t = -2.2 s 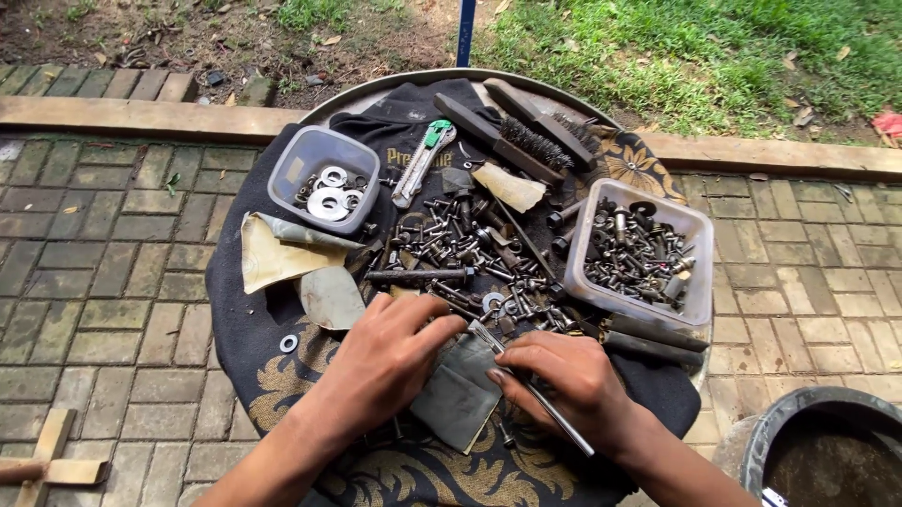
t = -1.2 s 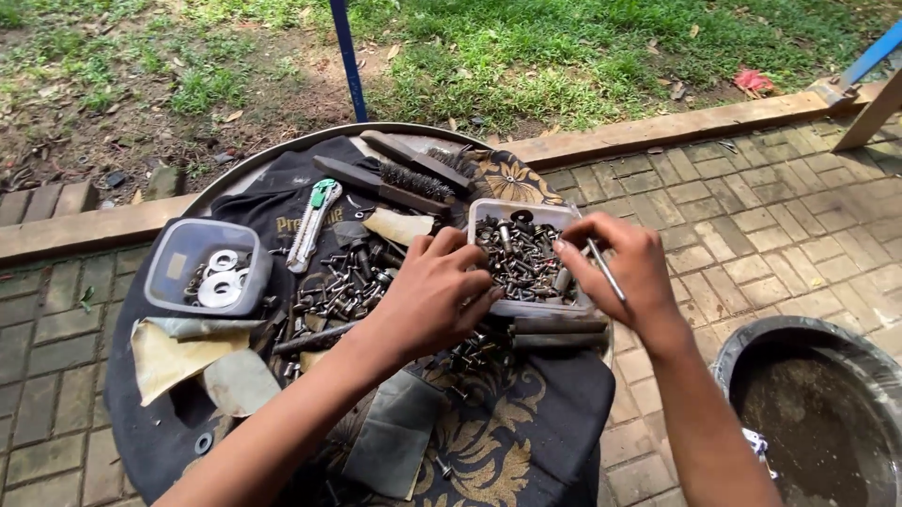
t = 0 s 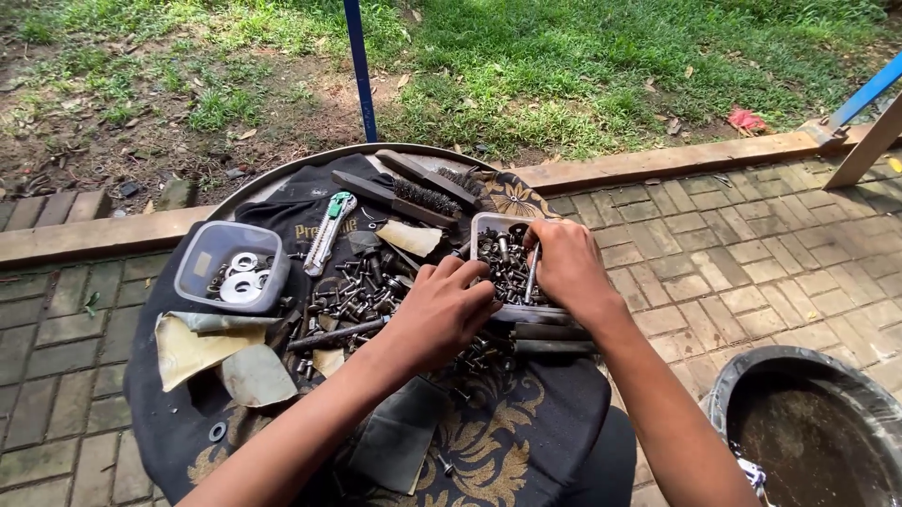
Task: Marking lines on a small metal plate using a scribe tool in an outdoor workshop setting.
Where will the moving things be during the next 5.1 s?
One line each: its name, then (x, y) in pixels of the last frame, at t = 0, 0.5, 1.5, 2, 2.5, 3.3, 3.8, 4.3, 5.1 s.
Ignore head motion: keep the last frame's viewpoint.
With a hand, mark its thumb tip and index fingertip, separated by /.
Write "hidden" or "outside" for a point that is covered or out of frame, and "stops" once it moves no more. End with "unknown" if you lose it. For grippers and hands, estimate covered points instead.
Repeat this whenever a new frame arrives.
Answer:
thin metal scribe tool: (533, 268) (558, 270) (488, 396) (462, 435) (459, 442) (470, 442) (466, 426) (465, 429) (466, 438)
small dark metal bolt: hidden (511, 240) (400, 407) (393, 404) (394, 404) (396, 407) (399, 406) (391, 408) (391, 414)
left hand: (498, 308)/(482, 305) (471, 316)/(474, 283) (386, 410)/(392, 398) (393, 403)/(365, 416) (393, 403)/(370, 417) (392, 401)/(373, 416) (388, 416)/(378, 416) (373, 414)/(389, 405) (383, 423)/(391, 406)
right hand: (533, 259)/(526, 247) (511, 248)/(520, 234) (440, 382)/(412, 361) (434, 422)/(419, 420) (434, 422)/(432, 432) (442, 433)/(443, 438) (449, 420)/(426, 395) (435, 425)/(454, 423) (435, 429)/(456, 432)

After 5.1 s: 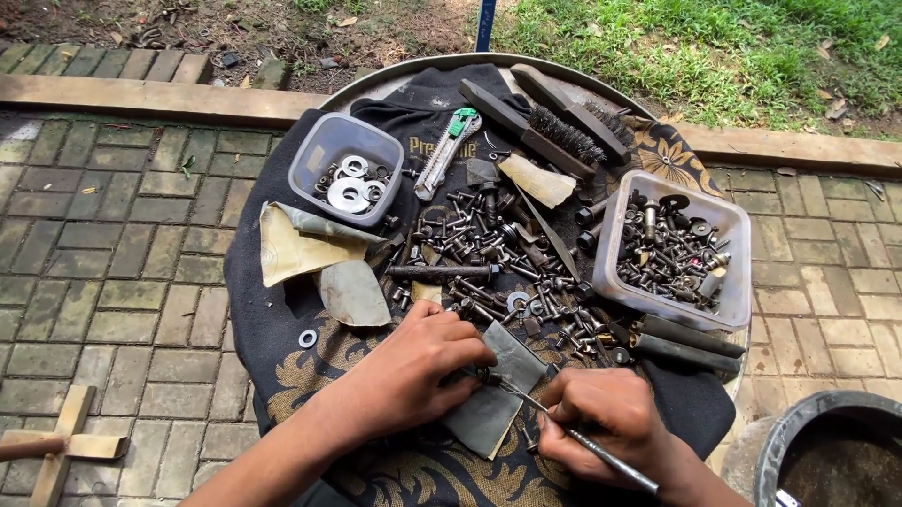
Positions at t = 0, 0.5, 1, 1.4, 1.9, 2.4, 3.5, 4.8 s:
thin metal scribe tool: (578, 437) (574, 430) (564, 447) (560, 455) (575, 438) (569, 442) (569, 426) (568, 420)
left hand: (476, 383)/(487, 368) (480, 382)/(487, 373) (480, 378)/(479, 370) (475, 379)/(475, 371) (468, 376)/(480, 374) (474, 375)/(471, 377) (489, 377)/(497, 368) (482, 371)/(473, 370)
right hand: (540, 413)/(567, 426) (536, 407)/(560, 420) (527, 417)/(556, 433) (514, 429)/(555, 442) (536, 411)/(563, 425) (531, 412)/(564, 428) (537, 398)/(562, 416) (527, 401)/(556, 416)

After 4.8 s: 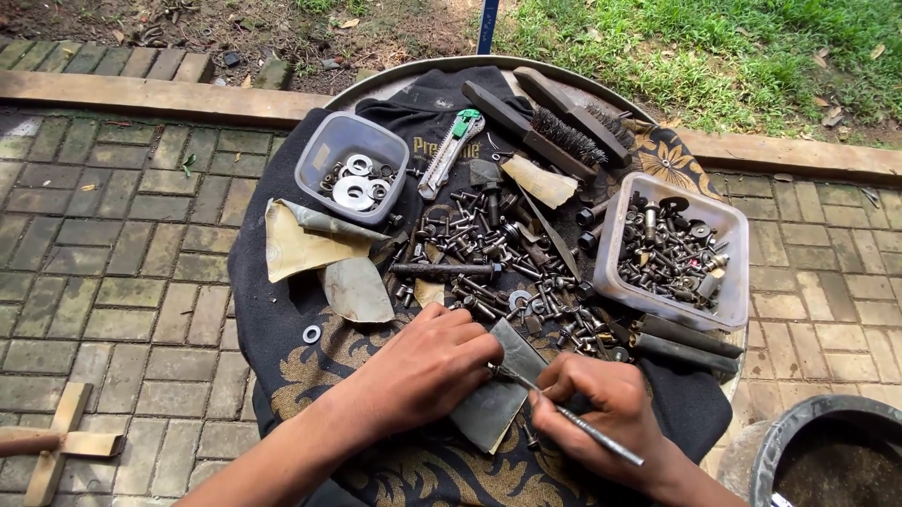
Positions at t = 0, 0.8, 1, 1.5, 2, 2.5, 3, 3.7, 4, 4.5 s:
thin metal scribe tool: (569, 415) (572, 429) (574, 434) (578, 435) (581, 435) (578, 436) (576, 434) (585, 428) (566, 441) (577, 447)
right hand: (529, 396)/(558, 411) (531, 402)/(562, 418) (533, 409)/(561, 424) (538, 405)/(572, 424) (540, 404)/(571, 422) (534, 406)/(565, 424) (536, 402)/(573, 424) (540, 397)/(580, 415) (530, 404)/(571, 426) (539, 406)/(584, 432)

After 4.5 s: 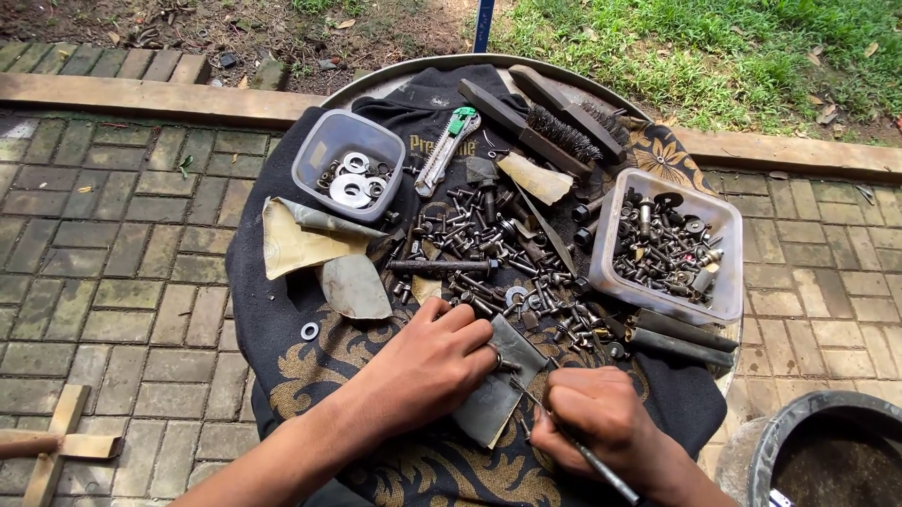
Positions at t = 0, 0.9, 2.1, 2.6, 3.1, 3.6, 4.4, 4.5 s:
right hand: (536, 400)/(580, 424) (539, 394)/(573, 414) (525, 401)/(563, 419) (531, 401)/(563, 416) (527, 402)/(559, 417) (526, 403)/(573, 422) (539, 398)/(580, 419) (539, 395)/(579, 416)

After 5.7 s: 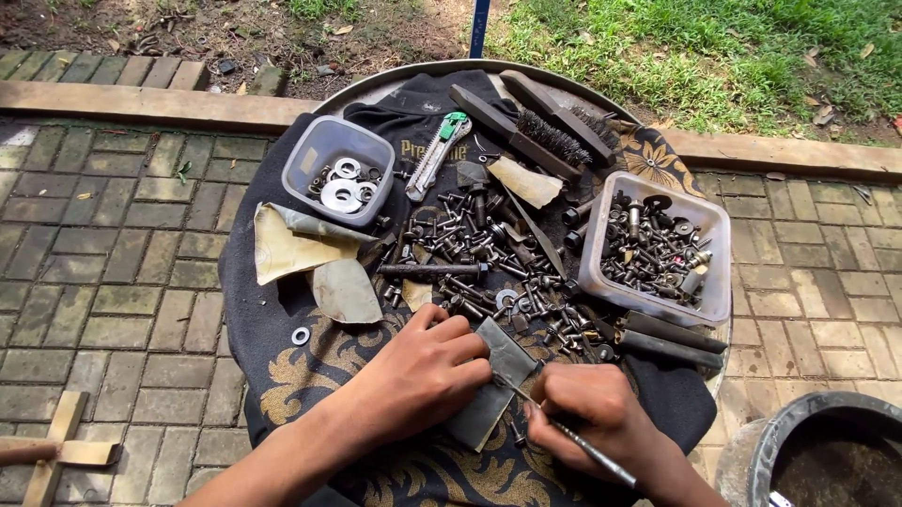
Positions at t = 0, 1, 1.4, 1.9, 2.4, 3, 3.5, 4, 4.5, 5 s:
thin metal scribe tool: (565, 430) (622, 399) (749, 372) (735, 288) (724, 262) (686, 249) (687, 250) (814, 292) (709, 385) (563, 390)
small dark metal bolt: hidden hidden hidden hidden hidden hidden hidden (725, 235) (546, 329) (471, 373)
left hand: (485, 366)/(464, 379) (528, 360)/(534, 315) (659, 261)/(664, 263) (626, 248)/(631, 254) (637, 243)/(649, 236) (617, 214)/(645, 214) (621, 213)/(638, 217) (725, 243)/(738, 225) (546, 338)/(542, 337) (467, 381)/(465, 366)
right hand: (523, 403)/(556, 420) (587, 382)/(564, 363) (710, 308)/(716, 322) (703, 276)/(689, 260) (690, 261)/(700, 230) (647, 254)/(663, 216) (664, 251)/(660, 223) (723, 258)/(767, 249) (651, 334)/(610, 318) (519, 391)/(535, 384)

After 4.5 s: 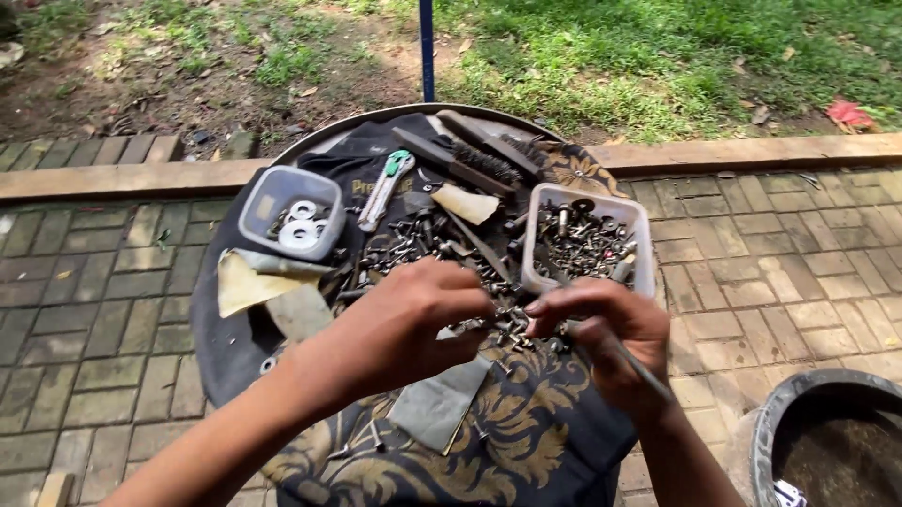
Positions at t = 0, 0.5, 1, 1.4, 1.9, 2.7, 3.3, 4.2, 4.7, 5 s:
thin metal scribe tool: (627, 358) (511, 381) (496, 418) (492, 411) (493, 418) (502, 417) (503, 413) (505, 422) stops
small dark metal bolt: (486, 323) (432, 376) (432, 379) (433, 373) stops
left hand: (487, 331)/(483, 330) (428, 384)/(426, 370) (430, 383)/(426, 369) (432, 385)/(428, 369) (432, 384)/(426, 373) (429, 368)/(413, 375) (436, 382)/(428, 372) (439, 375)/(425, 371) (427, 366)/(414, 378) (434, 365)/(413, 378)
right hand: (573, 316)/(542, 307) (471, 386)/(487, 379) (464, 403)/(491, 406) (465, 397)/(487, 402) (461, 405)/(486, 409) (469, 405)/(495, 408) (472, 399)/(491, 400) (471, 406)/(497, 410) (472, 412)/(496, 416) (471, 414)/(497, 418)

